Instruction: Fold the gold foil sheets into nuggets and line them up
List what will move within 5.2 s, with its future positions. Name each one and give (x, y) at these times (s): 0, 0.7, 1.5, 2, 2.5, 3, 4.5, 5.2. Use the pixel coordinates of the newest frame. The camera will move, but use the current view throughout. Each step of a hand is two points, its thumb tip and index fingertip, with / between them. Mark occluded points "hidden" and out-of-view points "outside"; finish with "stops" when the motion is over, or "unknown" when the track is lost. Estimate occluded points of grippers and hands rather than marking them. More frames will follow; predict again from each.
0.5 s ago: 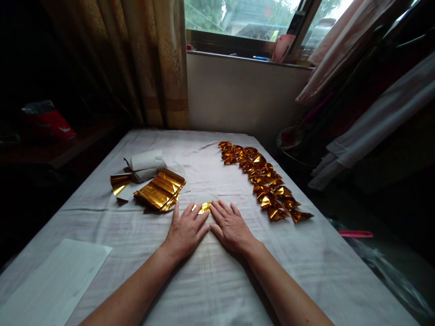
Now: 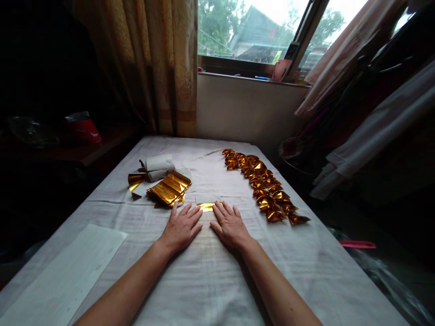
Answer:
gold foil sheet with white backing: (206, 206) (207, 213) (209, 213) (211, 221) (212, 217) (212, 214) (209, 216) (214, 216)
left hand: (202, 223)/(204, 212) (200, 228)/(204, 218) (198, 228)/(201, 219) (203, 230)/(208, 220) (207, 225)/(207, 223) (206, 218)/(206, 220) (200, 216)/(204, 217) (209, 224)/(213, 218)
right hand: (211, 222)/(212, 206) (211, 228)/(213, 212) (213, 227)/(216, 211) (218, 229)/(216, 216) (215, 227)/(211, 220) (213, 220)/(212, 225) (213, 220)/(213, 222) (223, 215)/(218, 215)

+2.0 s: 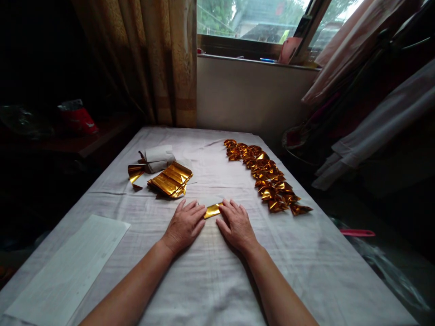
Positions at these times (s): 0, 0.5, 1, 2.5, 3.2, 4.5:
left hand: (204, 220)/(209, 211) (208, 215)/(208, 214) (207, 209)/(207, 210) (202, 207)/(205, 208) (210, 214)/(214, 208) (209, 212)/(212, 209)
right hand: (219, 219)/(217, 206) (216, 217)/(212, 210) (214, 210)/(213, 215) (214, 211)/(214, 212) (225, 206)/(219, 205) (223, 211)/(218, 209)

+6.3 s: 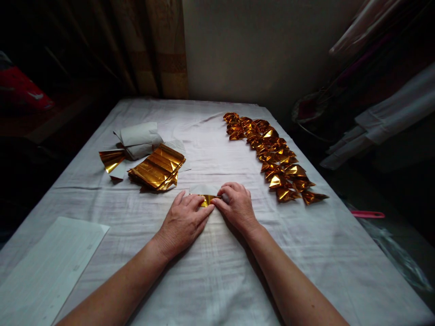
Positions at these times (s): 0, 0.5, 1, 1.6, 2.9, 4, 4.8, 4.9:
left hand: (208, 216)/(215, 207) (207, 216)/(215, 207) (208, 216)/(214, 208) (204, 213)/(212, 203) (201, 205)/(201, 201) (194, 197)/(195, 194) (195, 197)/(198, 193) (196, 197)/(200, 194)
right hand: (215, 197)/(218, 196) (222, 191)/(219, 194) (216, 191)/(219, 193) (215, 205)/(210, 201) (212, 205)/(211, 201) (215, 193)/(215, 197) stops

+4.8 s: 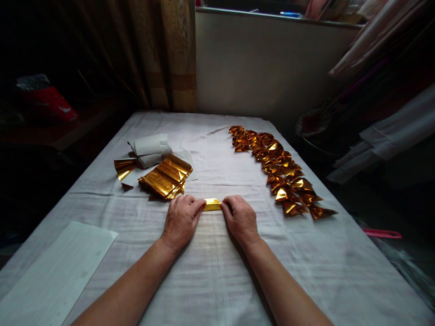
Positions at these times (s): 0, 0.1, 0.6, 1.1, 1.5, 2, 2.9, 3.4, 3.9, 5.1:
left hand: (202, 207)/(205, 203) (203, 207)/(207, 204) (202, 208)/(207, 204) (205, 215)/(211, 206) (213, 229)/(213, 206) (202, 222)/(204, 210) (205, 208)/(205, 209) (211, 212)/(207, 205) (206, 210)/(204, 203) (210, 213)/(206, 206)
right hand: (223, 202)/(222, 206) (224, 202)/(222, 203) (209, 223)/(209, 202) (216, 222)/(218, 201) (216, 221)/(218, 201) (216, 221)/(218, 201) (224, 213)/(221, 212) (215, 221)/(213, 218) (234, 217)/(219, 207) (222, 219)/(215, 216)

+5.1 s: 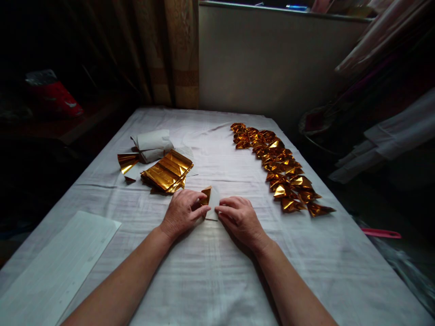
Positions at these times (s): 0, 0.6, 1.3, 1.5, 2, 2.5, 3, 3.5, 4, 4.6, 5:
left hand: (208, 207)/(206, 200) (204, 206)/(204, 201) (202, 210)/(205, 206) (202, 211)/(202, 213) (206, 215)/(201, 216) (204, 214)/(201, 215) (201, 214)/(202, 214) (197, 208)/(199, 212) (204, 218)/(201, 213) (202, 211)/(202, 210) (204, 213)/(201, 212)
right hand: (221, 213)/(214, 209) (223, 214)/(213, 206) (214, 216)/(209, 212) (213, 213)/(210, 212) (212, 208)/(211, 211) (217, 206)/(212, 207) (227, 197)/(221, 187) (230, 205)/(221, 198) (230, 211)/(218, 199) (228, 210)/(216, 201) (223, 213)/(216, 211)

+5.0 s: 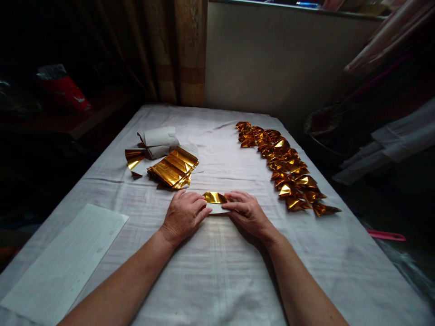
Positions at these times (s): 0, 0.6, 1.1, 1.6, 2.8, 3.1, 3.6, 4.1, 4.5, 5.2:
left hand: (210, 209)/(207, 208) (212, 211)/(207, 209) (213, 213)/(206, 210) (207, 213)/(208, 207) (202, 199)/(200, 202) (202, 198)/(199, 201) (201, 197)/(199, 200) (202, 199)/(208, 195) (202, 204)/(209, 195) (206, 205)/(210, 194)
right hand: (228, 210)/(221, 208) (223, 206)/(224, 198) (225, 204)/(223, 197) (224, 203)/(220, 203) (223, 199)/(221, 200) (222, 197)/(220, 198) (222, 196)/(221, 196) (223, 197)/(221, 198) (216, 203)/(214, 194) (214, 210)/(217, 191)

